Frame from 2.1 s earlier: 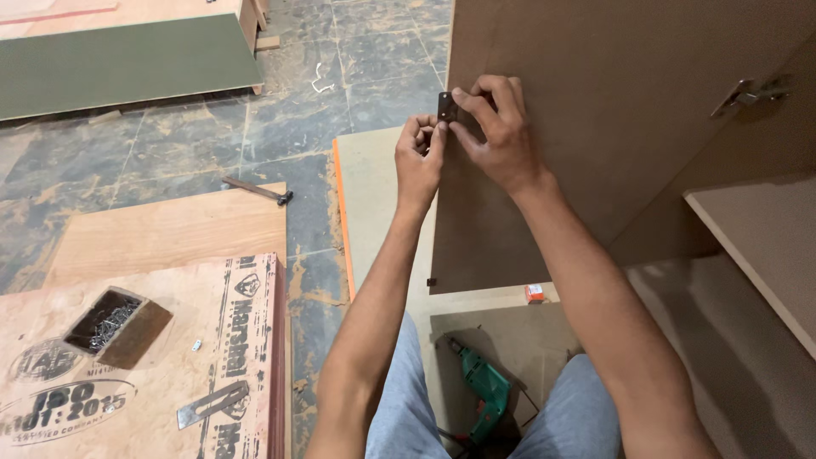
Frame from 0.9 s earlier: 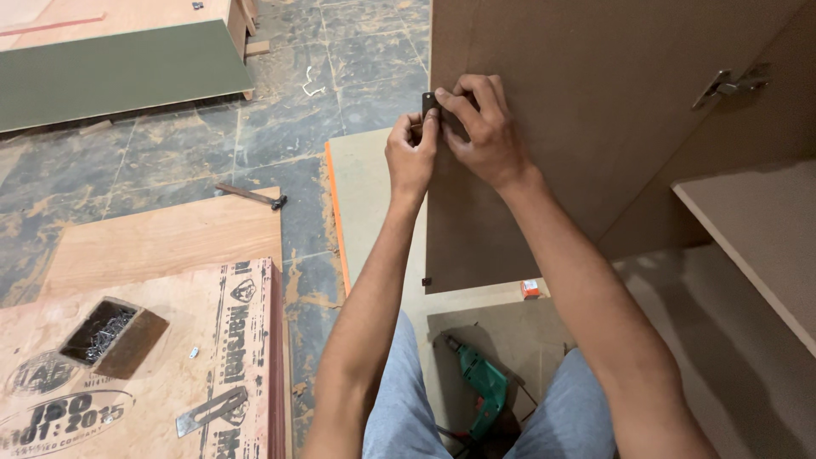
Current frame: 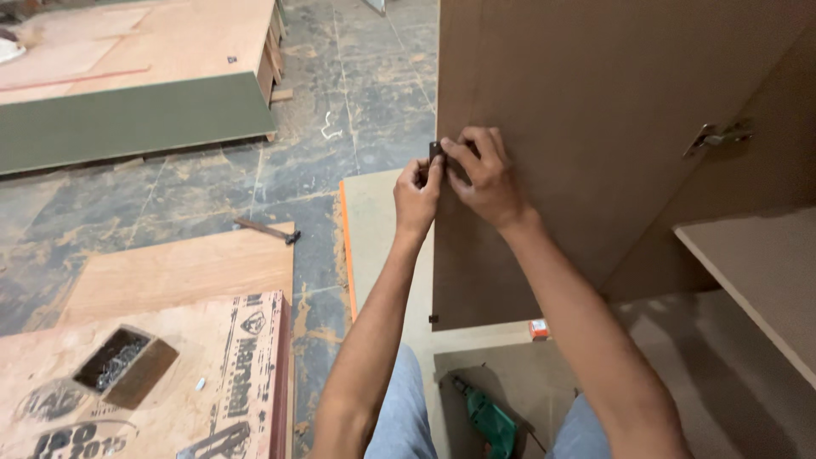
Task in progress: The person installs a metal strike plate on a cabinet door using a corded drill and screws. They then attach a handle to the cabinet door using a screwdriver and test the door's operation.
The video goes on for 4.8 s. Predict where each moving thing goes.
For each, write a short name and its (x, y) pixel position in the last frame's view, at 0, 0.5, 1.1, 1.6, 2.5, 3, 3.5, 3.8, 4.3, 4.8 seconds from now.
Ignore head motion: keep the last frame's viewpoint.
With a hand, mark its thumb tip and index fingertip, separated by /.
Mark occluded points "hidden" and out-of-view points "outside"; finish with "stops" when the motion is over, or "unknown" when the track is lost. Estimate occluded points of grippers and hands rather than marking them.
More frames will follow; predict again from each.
left hand: (439, 162)/(438, 166) (450, 160)/(448, 166) (440, 163)/(441, 170) (436, 181)/(440, 168) (438, 183)/(441, 169) (434, 194)/(443, 171) (434, 178)/(443, 174) (445, 166)/(445, 178) stops

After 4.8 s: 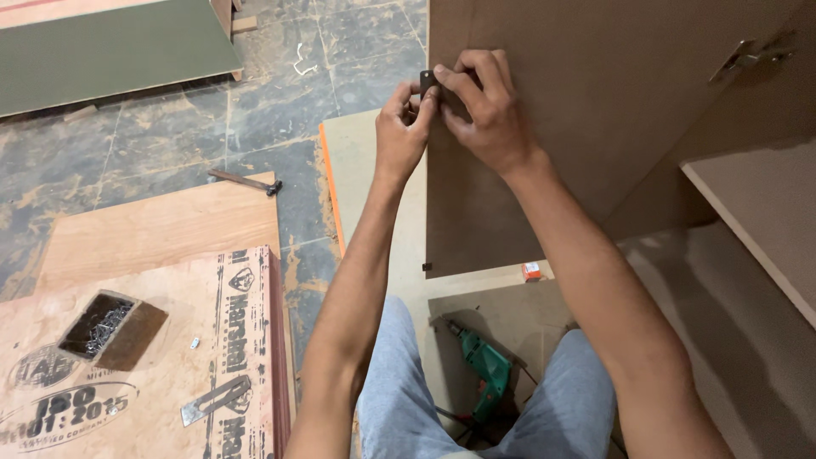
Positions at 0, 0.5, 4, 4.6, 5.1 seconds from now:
small dark metal strike plate: (428, 83) (432, 87) hidden hidden (459, 10)
right hand: (445, 103)/(440, 72) (446, 107)/(441, 75) (469, 310)/(468, 296) (462, 301)/(468, 295) (462, 304)/(469, 296)

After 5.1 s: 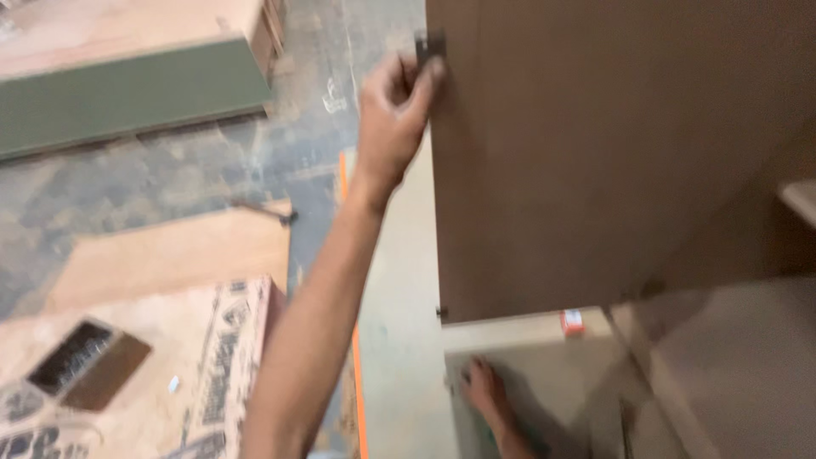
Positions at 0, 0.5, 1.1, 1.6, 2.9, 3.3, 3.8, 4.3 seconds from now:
small dark metal strike plate: (431, 50) (420, 62) (426, 36) (425, 61) (431, 150) stops
green corded drill: hidden hidden (506, 426) (510, 436) outside outside outside outside
small dark screw: hidden hidden (461, 350) (461, 358) (425, 171) (419, 167) stops
left hand: (439, 70)/(432, 85) (425, 67)/(422, 80) (432, 56)/(429, 70) (429, 79)/(423, 90) (437, 154)/(432, 154) (437, 156)/(428, 158) (432, 161)/(424, 162) (435, 163)/(428, 163)
right hand: (460, 377)/(469, 369) (474, 357)/(485, 345) (497, 435)/(510, 416) (504, 421)/(517, 398) (459, 426)/(521, 353) (431, 416)/(491, 351) (442, 426)/(499, 359) (446, 424)/(505, 358)

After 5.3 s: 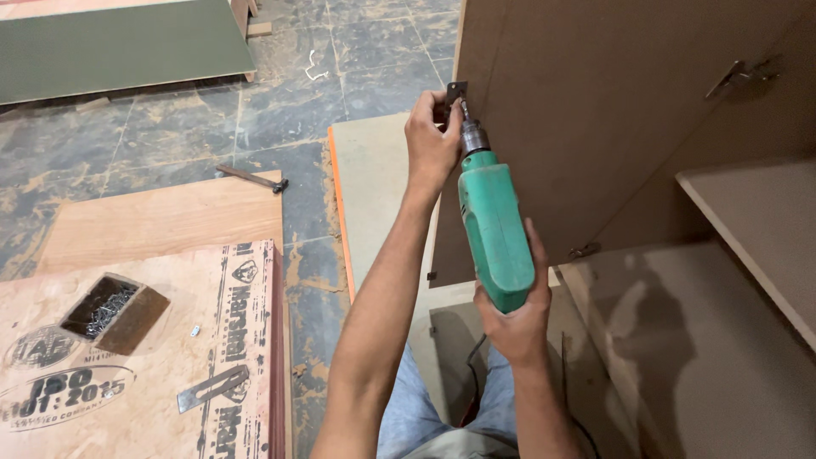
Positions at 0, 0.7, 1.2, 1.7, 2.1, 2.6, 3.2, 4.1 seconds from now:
small dark metal strike plate: (456, 93) (454, 96) (452, 96) (452, 98) (454, 98) (453, 102) (453, 106) (452, 116)
green corded drill: (495, 228) (493, 230) (491, 230) (491, 231) (494, 230) (512, 221) (511, 214) (513, 208)
left hand: (458, 102)/(450, 105) (456, 103)/(448, 107) (456, 104)/(448, 107) (455, 105)/(447, 108) (456, 106)/(449, 108) (455, 109)/(447, 110) (451, 111)/(446, 109) (454, 122)/(448, 117)
right hand: (482, 282)/(526, 224) (480, 284)/(525, 224) (481, 284)/(525, 225) (480, 284)/(524, 225) (483, 284)/(527, 223) (513, 283)/(547, 207) (517, 274)/(540, 191) (520, 273)/(547, 181)

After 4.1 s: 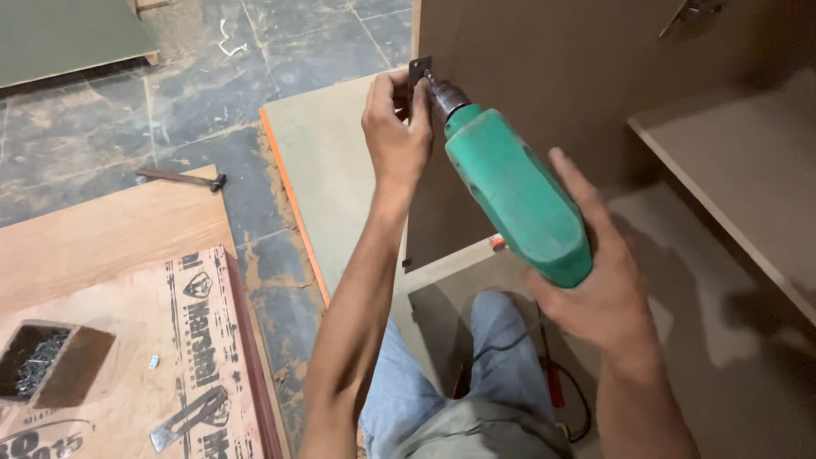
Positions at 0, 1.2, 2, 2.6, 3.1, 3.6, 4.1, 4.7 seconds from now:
small dark metal strike plate: (420, 73) (564, 51) stops
green corded drill: (515, 191) (505, 198) (669, 300) (672, 354) (581, 320) (546, 280) (522, 280) (547, 274)
small dark screw: hidden hidden hidden (431, 326) (431, 288) (431, 206) (399, 217) (440, 190)
left hand: (425, 82)/(417, 77) (425, 95)/(420, 80) (481, 230)/(453, 208) (441, 332)/(429, 324) (452, 312)/(455, 314) (394, 215)/(405, 213) (377, 215)/(388, 211) (417, 184)/(428, 185)
right hand: (531, 266)/(555, 155) (496, 270)/(507, 240) (651, 337)/(642, 323) (661, 394)/(658, 370) (585, 362)/(574, 333) (566, 347)/(549, 299) (549, 341)/(529, 298) (557, 333)/(551, 301)

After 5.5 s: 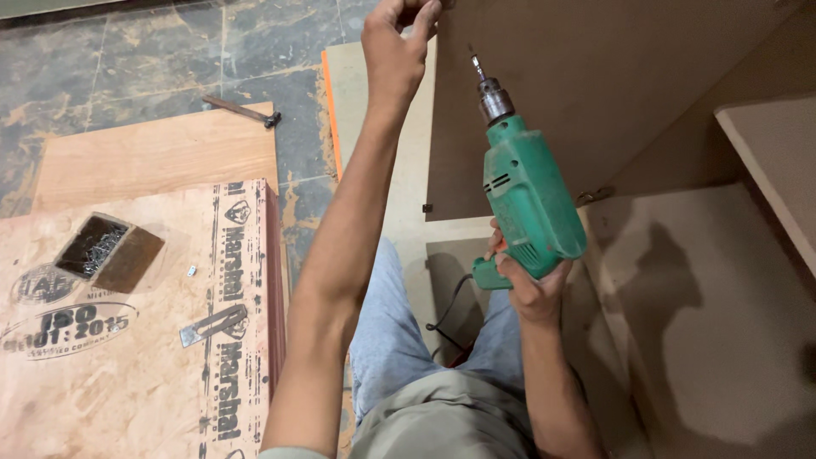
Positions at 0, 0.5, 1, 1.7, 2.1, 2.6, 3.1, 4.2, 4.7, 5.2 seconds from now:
green corded drill: (532, 199) (535, 198) (537, 184) (485, 164) (483, 158) (482, 155) (495, 156) (508, 146) (514, 130) (478, 268)
small dark screw: (471, 48) (477, 50) (478, 30) (450, 18) (452, 16) (456, 13) hidden hidden hidden hidden
left hand: (435, 3)/(437, 3) (429, 11)/(430, 13) (428, 14)/(427, 18) (464, 39)/(440, 11) (459, 40)/(442, 12) (444, 36)/(441, 6) (440, 42)/(444, 16) (442, 44)/(441, 23) (444, 45)/(437, 61) (389, 152)/(377, 127)
right hand: (504, 260)/(524, 211) (505, 261)/(529, 213) (505, 250)/(524, 201) (470, 226)/(512, 167) (470, 223)/(515, 161) (468, 226)/(521, 156) (490, 222)/(534, 148) (508, 212)/(549, 119) (506, 208)/(541, 134) (477, 302)/(470, 280)

